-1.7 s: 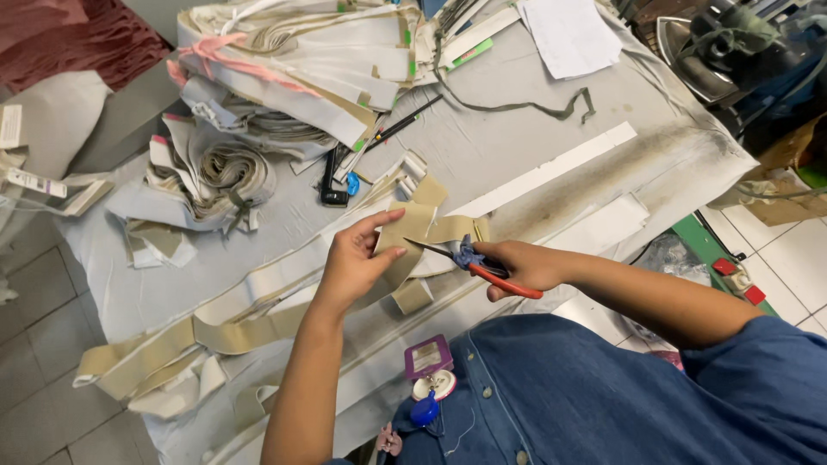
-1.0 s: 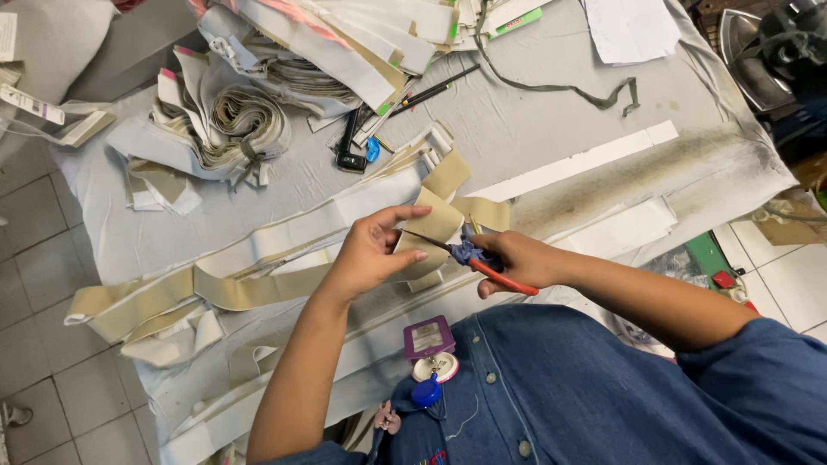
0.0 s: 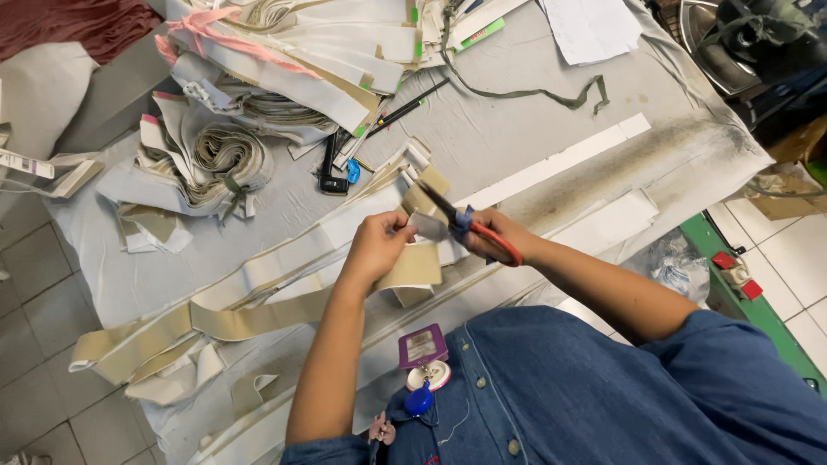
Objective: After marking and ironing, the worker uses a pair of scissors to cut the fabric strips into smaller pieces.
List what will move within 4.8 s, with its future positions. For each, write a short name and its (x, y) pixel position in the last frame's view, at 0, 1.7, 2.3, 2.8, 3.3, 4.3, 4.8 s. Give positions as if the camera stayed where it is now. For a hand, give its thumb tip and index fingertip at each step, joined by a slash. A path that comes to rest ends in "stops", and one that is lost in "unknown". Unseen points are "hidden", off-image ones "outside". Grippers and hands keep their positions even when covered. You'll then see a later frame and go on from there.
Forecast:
red-handled scissors: (465, 222) (611, 182) (425, 173) (414, 184) (441, 217) (481, 223) (495, 198)
tan and white fabric strip: (420, 252) (397, 340) (408, 329) (408, 329) hidden hidden hidden
tan and white fabric strip: (246, 322) (246, 322) (294, 309) (332, 325) (350, 352) (361, 380) (387, 359)
left hand: (416, 238)/(416, 239) (210, 425)/(171, 453) (218, 336)/(209, 340) (297, 403)/(292, 398) (452, 284)/(446, 276) (423, 269)/(432, 284) (431, 285)/(445, 253)
right hand: (462, 246)/(473, 251) (602, 208)/(624, 193) (419, 196)/(435, 184) (414, 205)/(428, 194) (429, 254)/(442, 231) (470, 262)/(466, 247) (490, 234)/(502, 209)

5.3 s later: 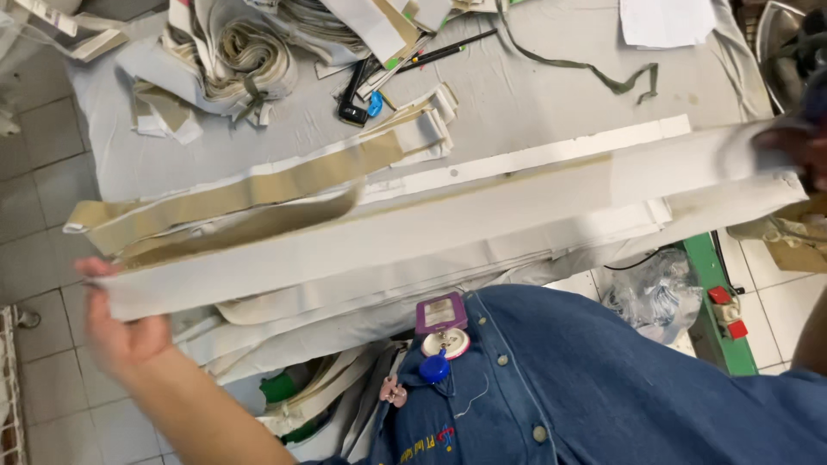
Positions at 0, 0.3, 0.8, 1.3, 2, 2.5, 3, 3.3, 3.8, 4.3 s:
red-handled scissors: (808, 129) (685, 165) (655, 193) (659, 161) (436, 129) (437, 134) (364, 130) (417, 89) (481, 132) (479, 159)
tan and white fabric strip: (413, 232) (384, 282) (413, 276) (409, 270) (460, 256) stops
tan and white fabric strip: (258, 190) (258, 190) (258, 190) (258, 190) (240, 218) (282, 179) (311, 179) (338, 154) (411, 141) (425, 192)
left hand: (98, 288)/(78, 271) (70, 366)/(80, 349) (251, 288)/(233, 293) (201, 328)/(183, 359) (263, 282)/(269, 286) (336, 177)/(332, 170) (283, 200)/(285, 183) (308, 177)/(297, 176) (387, 137)/(381, 132) (419, 185)/(423, 165)
right hand: (764, 146)/(745, 140) (668, 205)/(694, 195) (636, 217)/(657, 211) (643, 186)/(678, 175) (429, 151)/(445, 137) (430, 158)/(442, 143) (367, 159)/(362, 132) (413, 123)/(416, 100) (454, 173)/(465, 157) (437, 172)/(451, 160)

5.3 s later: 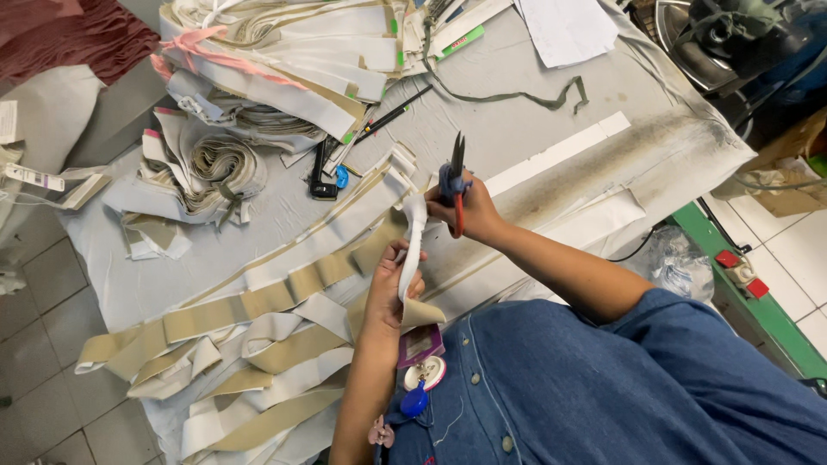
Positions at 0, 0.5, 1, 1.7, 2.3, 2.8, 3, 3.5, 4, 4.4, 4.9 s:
red-handled scissors: (455, 183) (482, 266) (462, 272) (448, 274) (471, 158) (574, 108) (476, 177) (463, 175) (589, 171) (628, 177) (615, 176)
tan and white fabric strip: (412, 252) (401, 247) (402, 261) (414, 268) (411, 267) (159, 379) (158, 364) (337, 258) (402, 306) (442, 312) (463, 298)
left hand: (416, 264)/(407, 257) (413, 271)/(397, 235) (407, 288)/(394, 246) (421, 288)/(406, 242) (460, 283)/(439, 261) (90, 396)/(53, 384) (131, 373)/(116, 345) (185, 331)/(159, 331) (173, 416)/(157, 409) (290, 404)/(243, 443) (352, 364)/(367, 356)
right hand: (422, 219)/(434, 206) (486, 299)/(505, 283) (473, 305)/(486, 285) (444, 306)/(469, 291) (434, 208)/(453, 193) (520, 159)/(530, 151) (460, 233)/(443, 203) (478, 216)/(473, 188) (604, 210)/(604, 200) (626, 197)/(647, 185) (610, 212)/(616, 182)

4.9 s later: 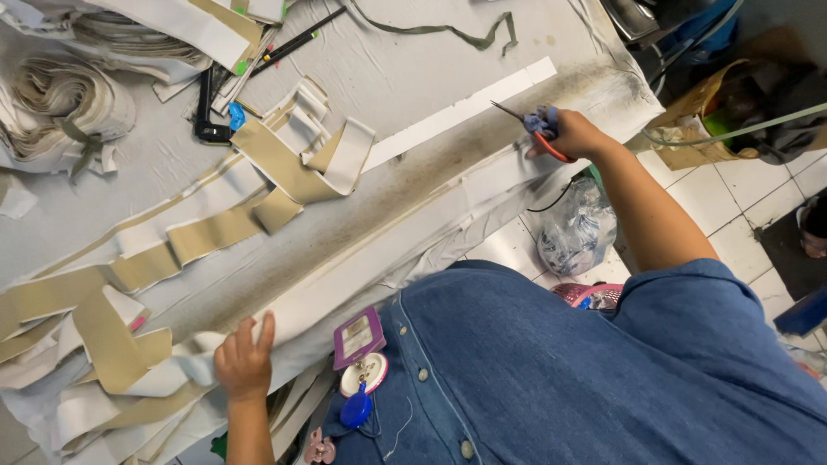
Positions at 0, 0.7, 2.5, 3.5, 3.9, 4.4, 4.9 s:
red-handled scissors: (536, 127) (436, 199) outside (287, 179) (249, 179) (276, 179) (302, 181)
tan and white fabric strip: (381, 254) (345, 274) outside hidden hidden hidden hidden
tan and white fabric strip: (220, 230) (220, 230) (220, 230) (244, 216) (290, 210) (286, 182) (274, 182)
left hand: (254, 332)/(271, 323) (322, 321)/(306, 294) outside (177, 265)/(168, 259) (249, 223)/(247, 216) (268, 257)/(280, 246) (280, 260)/(261, 230)
right hand: (529, 165)/(538, 133) (456, 225)/(433, 188) (118, 433)/(90, 405) (297, 204)/(286, 178) (252, 237)/(218, 185) (275, 251)/(238, 194) (255, 210)/(282, 183)

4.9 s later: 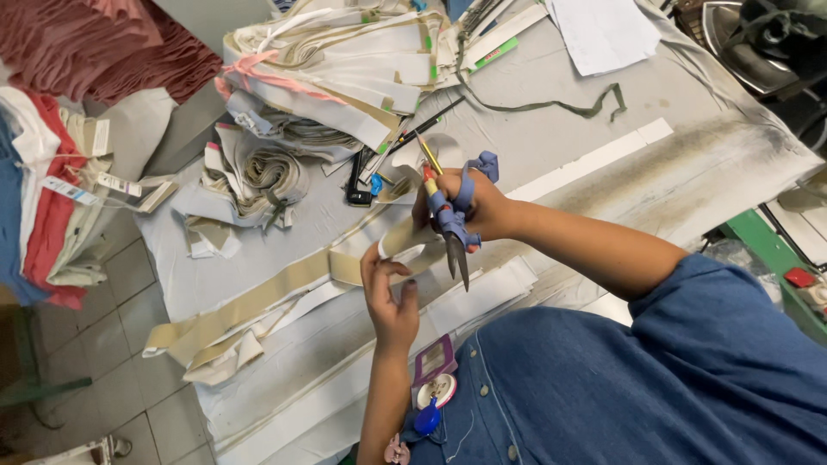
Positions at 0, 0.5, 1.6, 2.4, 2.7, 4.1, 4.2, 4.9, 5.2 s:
red-handled scissors: (448, 225) (468, 239) (507, 268) (480, 284) (488, 230) (530, 241) (498, 239) (455, 227) (450, 228)
tan and white fabric strip: (403, 235) (451, 193) (435, 200) (437, 214) (436, 217) (318, 381) (320, 390) stops
tan and white fabric strip: (265, 297) (265, 297) (265, 297) (265, 297) (265, 297) (265, 297) (265, 297) (349, 246) (363, 246)
left hand: (423, 289)/(408, 266) (429, 249)/(427, 228) (436, 278)/(413, 233) (459, 298)/(440, 251) (463, 293)/(444, 242) outside (187, 448)/outside (347, 262)/(340, 261) (338, 282)/(337, 276)
right hand: (413, 246)/(434, 226) (460, 233)/(467, 214) (517, 303)/(531, 288) (475, 315)/(500, 302) (469, 266)/(466, 208) (522, 273)/(541, 245) (496, 274)/(507, 242) (462, 248)/(466, 226) (456, 247)/(458, 226)

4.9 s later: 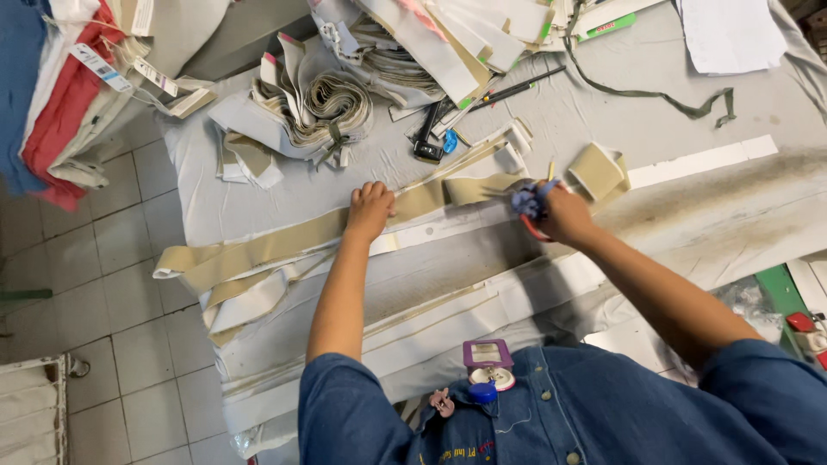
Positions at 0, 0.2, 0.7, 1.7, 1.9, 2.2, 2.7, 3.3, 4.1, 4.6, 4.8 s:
red-handled scissors: (527, 204) (521, 204) (522, 239) (631, 272) (609, 292) (583, 293) (608, 261) (682, 140) outside (617, 196) (586, 247)
tan and white fabric strip: (420, 200) (442, 202) (519, 199) (539, 226) (549, 235) (559, 243) (545, 228) (612, 186) (638, 198) (362, 352) (386, 355)
left hand: (396, 218)/(390, 215) (397, 236)/(396, 230) (501, 226)/(505, 211) (528, 270)/(515, 211) (535, 293)/(528, 228) (550, 308)/(543, 237) (534, 302)/(523, 228) (597, 200)/(565, 157) (338, 244)/(341, 186) outside/(99, 446) (195, 426)/(214, 426)
right hand: (530, 228)/(539, 205) (523, 225)/(530, 204) (523, 246)/(534, 228) (634, 304)/(625, 285) (621, 321)/(617, 317) (588, 331)/(607, 317) (588, 311)/(604, 278) (638, 162)/(636, 173) outside (595, 255)/(611, 233) (578, 285)/(588, 263)

